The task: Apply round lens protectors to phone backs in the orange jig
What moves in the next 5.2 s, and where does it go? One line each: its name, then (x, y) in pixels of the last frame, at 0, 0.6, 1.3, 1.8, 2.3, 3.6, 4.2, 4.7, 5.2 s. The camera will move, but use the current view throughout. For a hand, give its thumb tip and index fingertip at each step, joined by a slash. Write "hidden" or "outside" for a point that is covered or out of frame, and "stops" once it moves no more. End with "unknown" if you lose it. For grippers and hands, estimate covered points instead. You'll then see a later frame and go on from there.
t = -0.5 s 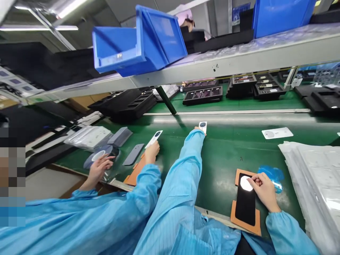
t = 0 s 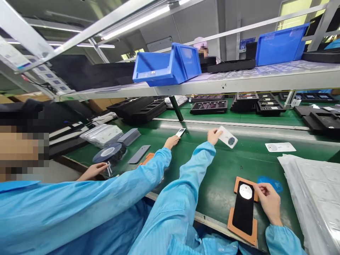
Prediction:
white phone back panel: hidden (248, 192) (240, 185) (240, 187) (239, 180) (247, 211) (247, 210) (250, 209) (271, 215)
round blue protective film: hidden (252, 207) hidden hidden (255, 184) hidden hidden hidden hidden
right hand: (255, 186)/(258, 187) (244, 197)/(247, 199) (253, 187)/(252, 189) (255, 188)/(252, 189) (263, 188)/(262, 190) (255, 207)/(248, 193) (257, 218)/(249, 197) (262, 221)/(249, 203) (278, 211)/(261, 200)

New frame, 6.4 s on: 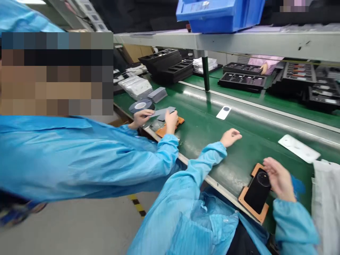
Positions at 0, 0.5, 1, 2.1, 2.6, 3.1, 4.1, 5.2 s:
white phone back panel: (299, 148) (299, 148) (299, 148) (305, 150) (339, 155) stops
white phone back panel: (224, 113) (230, 112) (237, 112) (237, 146) (242, 155) (241, 147) (249, 144) (257, 149)
round blue protective film: (226, 108) (235, 109) (243, 109) (236, 152) (240, 161) (241, 153) (250, 153) (264, 156)
right hand: (270, 160)/(267, 158) (283, 183)/(288, 178) (277, 164)/(283, 159) (288, 151)/(294, 151) (331, 217)/(323, 196) unknown

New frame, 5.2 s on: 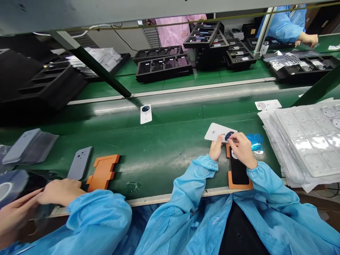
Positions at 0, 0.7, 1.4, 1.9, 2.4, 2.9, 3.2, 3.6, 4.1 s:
white phone back panel: (220, 133) (224, 138) (225, 137) (226, 139) (218, 130) (241, 162) (240, 163) (239, 162) (239, 165)
round blue protective film: (229, 136) (231, 134) (233, 133) (233, 132) (254, 141) hidden hidden hidden hidden
left hand: (222, 134)/(226, 133) (225, 140)/(227, 136) (227, 140)/(229, 135) (228, 142)/(231, 136) (216, 129)/(220, 129) (235, 163)/(243, 157) (234, 165)/(242, 158) (232, 163)/(238, 155) (229, 166)/(238, 155)
right hand: (230, 139)/(230, 140) (233, 137)/(231, 139) (233, 137)/(232, 139) (232, 137)/(231, 139) (261, 143)/(262, 147) (252, 162)/(241, 156) (251, 165)/(241, 159) (248, 163)/(240, 157) (245, 162)/(237, 152)

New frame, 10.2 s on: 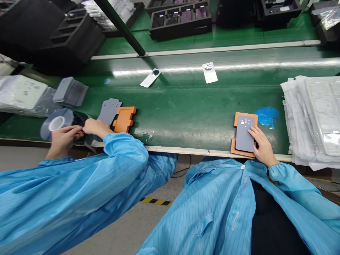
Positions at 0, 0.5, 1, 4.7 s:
white phone back panel: (245, 134) (246, 133) (246, 133) (258, 111)
left hand: (84, 124)/(84, 129) (69, 111)/(71, 115) (105, 117)/(108, 118) unknown
right hand: (253, 143)/(249, 130) (254, 143)/(249, 130) (253, 143)/(249, 130) (275, 111)/(268, 112)

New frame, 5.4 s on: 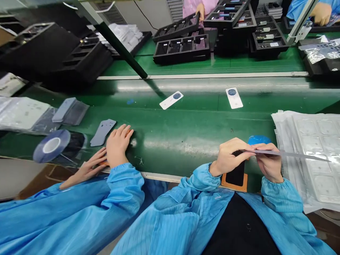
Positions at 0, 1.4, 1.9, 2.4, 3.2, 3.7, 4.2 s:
white phone back panel: (268, 152) (274, 102) stops
white phone back panel: (234, 98) (236, 96) (230, 99) (229, 99) (207, 107) (212, 110) (212, 110)
left hand: (255, 154)/(254, 153) (229, 120)/(231, 122) (225, 118)/(227, 120) (213, 111)/(214, 110) (210, 110)/(210, 109) (218, 114)/(215, 111) (214, 110)/(214, 109)
right hand: (255, 154)/(259, 152) (239, 104)/(245, 102) (230, 94)/(236, 93) (231, 97)/(236, 97) (328, 135)/(334, 131) outside unknown

